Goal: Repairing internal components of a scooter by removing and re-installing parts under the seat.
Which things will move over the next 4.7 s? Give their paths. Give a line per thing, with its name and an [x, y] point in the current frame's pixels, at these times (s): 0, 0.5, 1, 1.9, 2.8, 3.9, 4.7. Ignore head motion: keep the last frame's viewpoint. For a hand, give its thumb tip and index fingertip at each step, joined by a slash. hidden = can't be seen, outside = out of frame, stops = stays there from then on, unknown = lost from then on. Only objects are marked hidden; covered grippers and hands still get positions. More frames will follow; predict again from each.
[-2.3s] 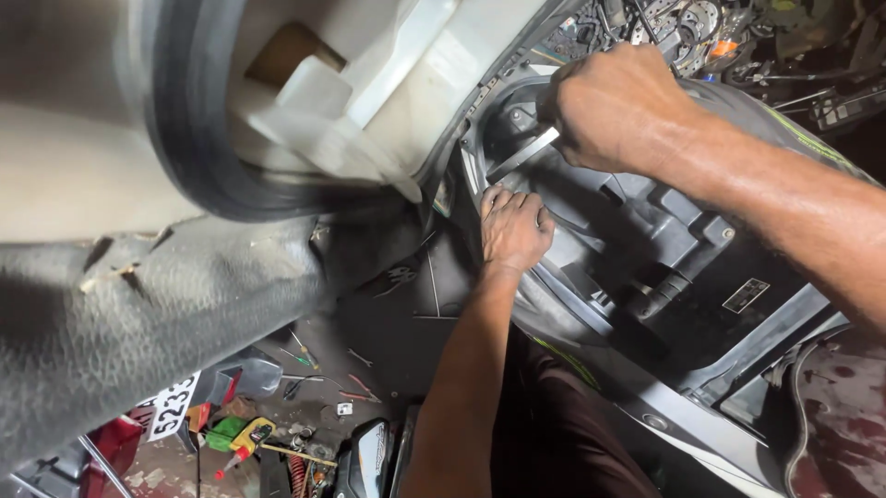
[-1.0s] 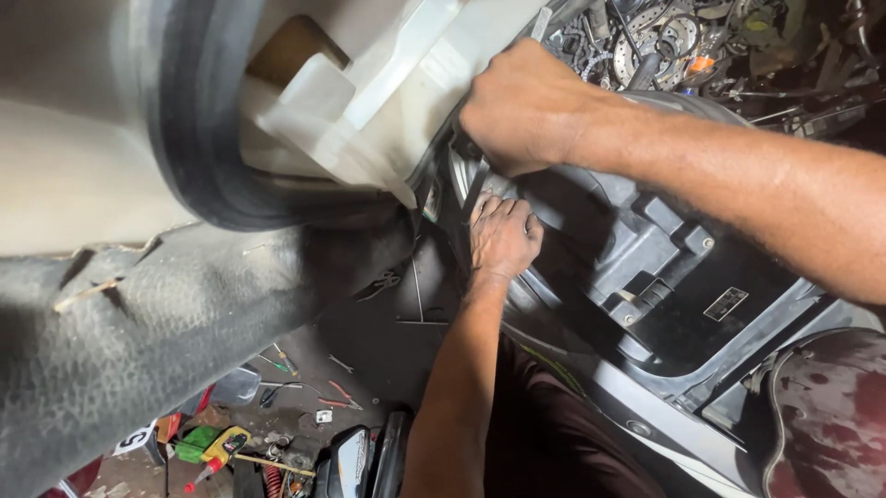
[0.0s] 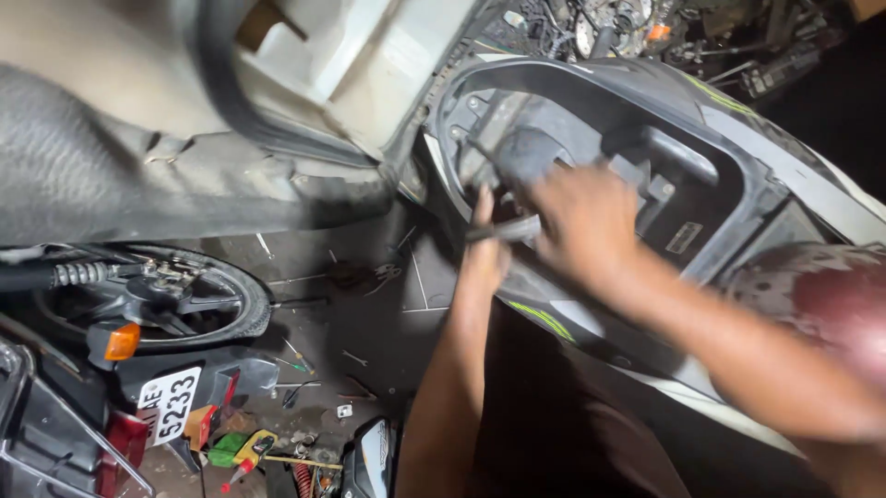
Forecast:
metal T-handle socket wrench: [498, 225] [402, 306] [406, 300] hidden hidden hidden hidden
scuffed maroon helmet: [820, 302] [820, 302] [820, 302] [810, 325] [576, 243] [568, 153] outside
dirty orange rag: hidden hidden hidden hidden [855, 366] outside hidden
left hand: [486, 192]/[507, 184] [398, 365]/[394, 357] [412, 321]/[382, 307] [581, 266]/[527, 234] [634, 338]/[608, 260] [548, 205]/[529, 207] unknown
right hand: [533, 229]/[529, 209] [656, 374]/[663, 349] [864, 410]/[842, 415] outside/[872, 360] [683, 402]/[693, 336] outside outside

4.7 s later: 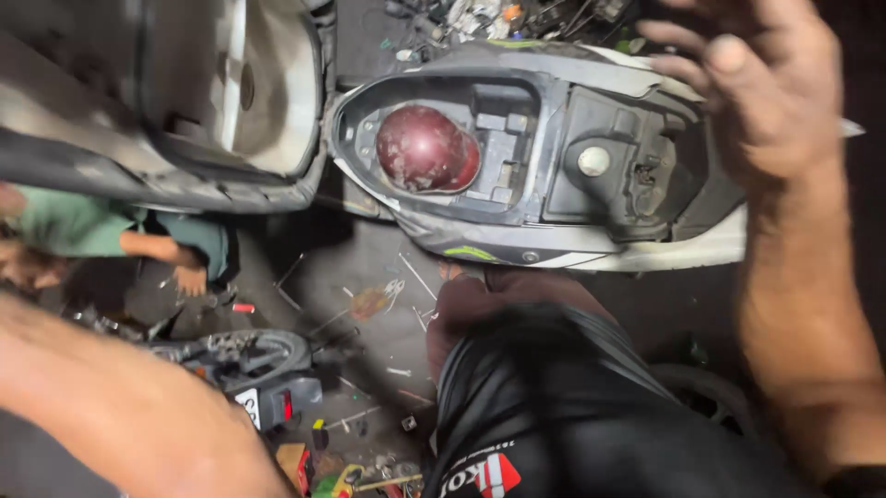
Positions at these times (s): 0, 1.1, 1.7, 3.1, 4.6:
dirty orange rag: hidden [63, 250] outside outside outside
grey and white scooter: [519, 159] [519, 159] [519, 159] [337, 141] [332, 134]
right hand: [722, 49]/outside [689, 167]/[727, 178] [594, 117]/[642, 96] [227, 9]/outside outside

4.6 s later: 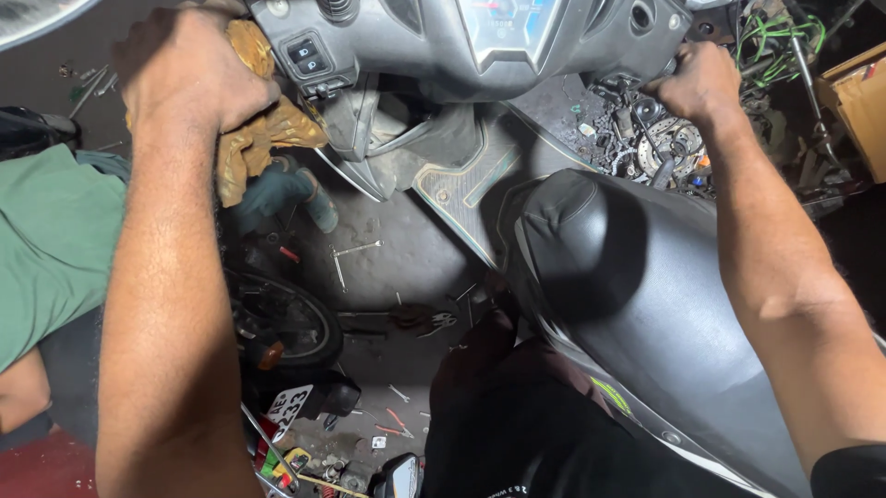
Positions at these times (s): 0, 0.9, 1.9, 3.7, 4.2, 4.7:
dirty orange rag: [260, 125] [320, 223] [422, 313] [582, 339] [589, 333] [573, 360]
grey and white scooter: [547, 214] [589, 301] [446, 382] stops
left hand: [268, 95]/[244, 21] [307, 188]/[271, 160] [403, 306]/[376, 286] [600, 366]/[592, 332] [590, 342]/[599, 328] [602, 424]/[622, 369]
right hand: [644, 90]/[661, 69] [737, 397]/[755, 379] outside unknown

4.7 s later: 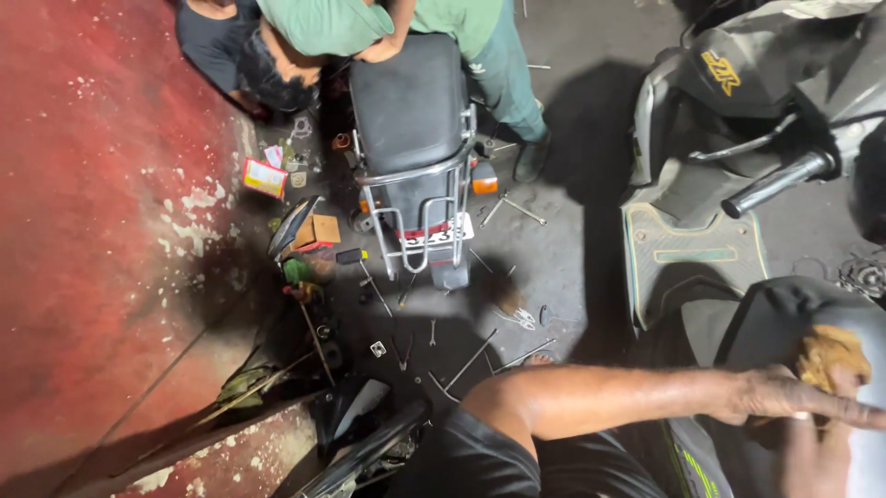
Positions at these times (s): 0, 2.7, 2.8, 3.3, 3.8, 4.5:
dirty orange rag: [832, 360] [815, 159] [805, 161] [814, 165] [778, 178] [775, 182]
grey and white scooter: [734, 284] [800, 255] [808, 254] outside outside outside
left hand: [848, 413]/[847, 414] [785, 184]/[776, 156] [787, 178]/[782, 159] [817, 170]/[801, 162] [786, 196]/[770, 167] [784, 197]/[766, 169]
right hand: [777, 406]/[791, 375] [882, 421]/outside outside outside outside outside

